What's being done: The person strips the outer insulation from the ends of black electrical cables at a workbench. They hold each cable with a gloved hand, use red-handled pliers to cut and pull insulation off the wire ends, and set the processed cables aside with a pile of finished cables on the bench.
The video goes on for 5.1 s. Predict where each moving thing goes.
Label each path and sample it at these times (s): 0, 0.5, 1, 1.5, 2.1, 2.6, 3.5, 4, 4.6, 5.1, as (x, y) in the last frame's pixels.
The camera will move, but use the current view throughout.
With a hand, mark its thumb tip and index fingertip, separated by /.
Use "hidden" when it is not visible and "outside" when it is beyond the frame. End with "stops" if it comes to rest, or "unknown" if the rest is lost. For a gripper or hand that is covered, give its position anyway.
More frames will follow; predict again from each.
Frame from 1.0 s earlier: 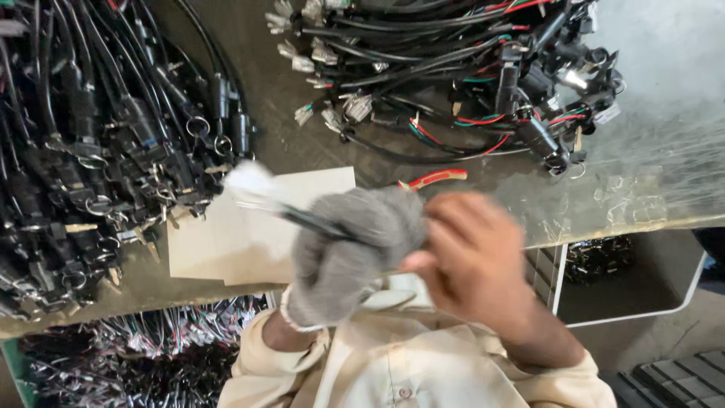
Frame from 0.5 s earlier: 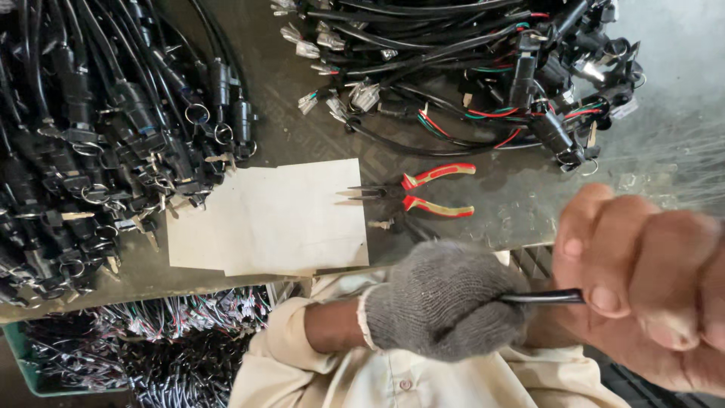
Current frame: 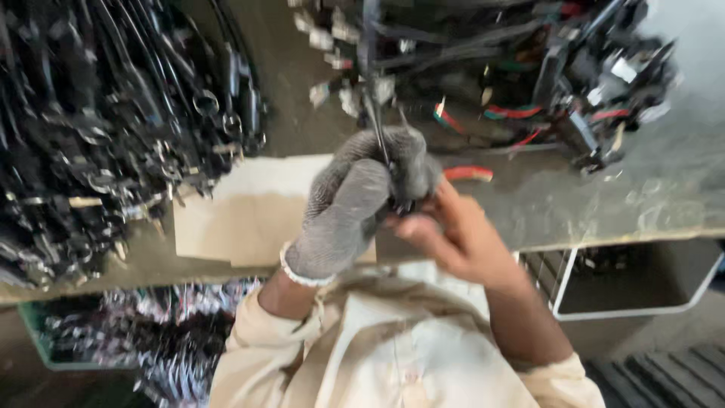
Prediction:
black cable with key switch: (379, 136) (307, 241) (337, 172) (370, 119) (383, 180) (378, 111) (500, 179) (486, 157) (486, 157) (500, 182)
red-handled pliers: (455, 176) (455, 176) (455, 176) (455, 176) (455, 176) (455, 176) (452, 200) (450, 200) (457, 214) (457, 215)
left hand: (391, 179)/(398, 154) (410, 237)/(396, 205) (446, 209)/(403, 120) (437, 232)/(427, 175) (436, 244)/(443, 230) (386, 178)/(407, 157) (410, 227)/(416, 167) (425, 244)/(411, 167) (399, 232)/(417, 175) (432, 256)/(442, 184)
right hand: (436, 211)/(435, 173) (448, 207)/(445, 172) (443, 209)/(447, 173) (437, 211)/(417, 197) (435, 248)/(402, 204) (406, 229)/(444, 168) (431, 205)/(442, 185) (433, 207)/(437, 181) (444, 215)/(454, 187) (431, 205)/(447, 193)

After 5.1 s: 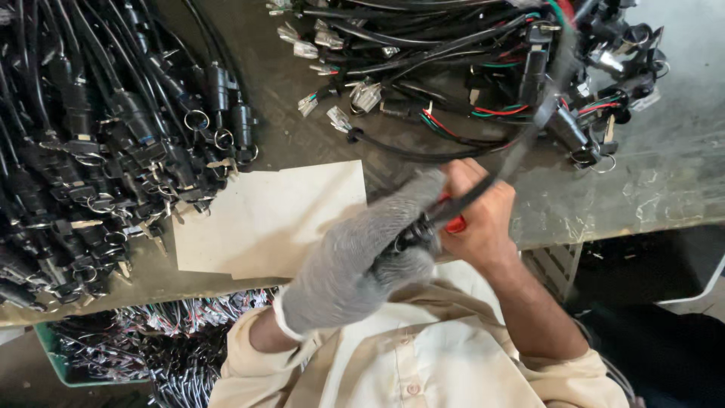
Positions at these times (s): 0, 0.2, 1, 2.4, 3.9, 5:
black cable with key switch: (487, 184) (482, 208) (460, 34) hidden hidden hidden
red-handled pliers: (450, 218) (456, 226) (429, 189) stops
black cable with key switch: hidden hidden hidden (562, 180) (290, 193) (323, 203)
left hand: (424, 261)/(429, 189) (427, 265)/(441, 195) (382, 179)/(358, 127) (390, 208)/(390, 141) (370, 236)/(396, 238) (410, 215)/(398, 182)
right hand: (425, 209)/(439, 196) (406, 214)/(430, 198) (486, 60)/(509, 23) (552, 235)/(493, 231) (436, 245)/(450, 220) (446, 216)/(444, 177)

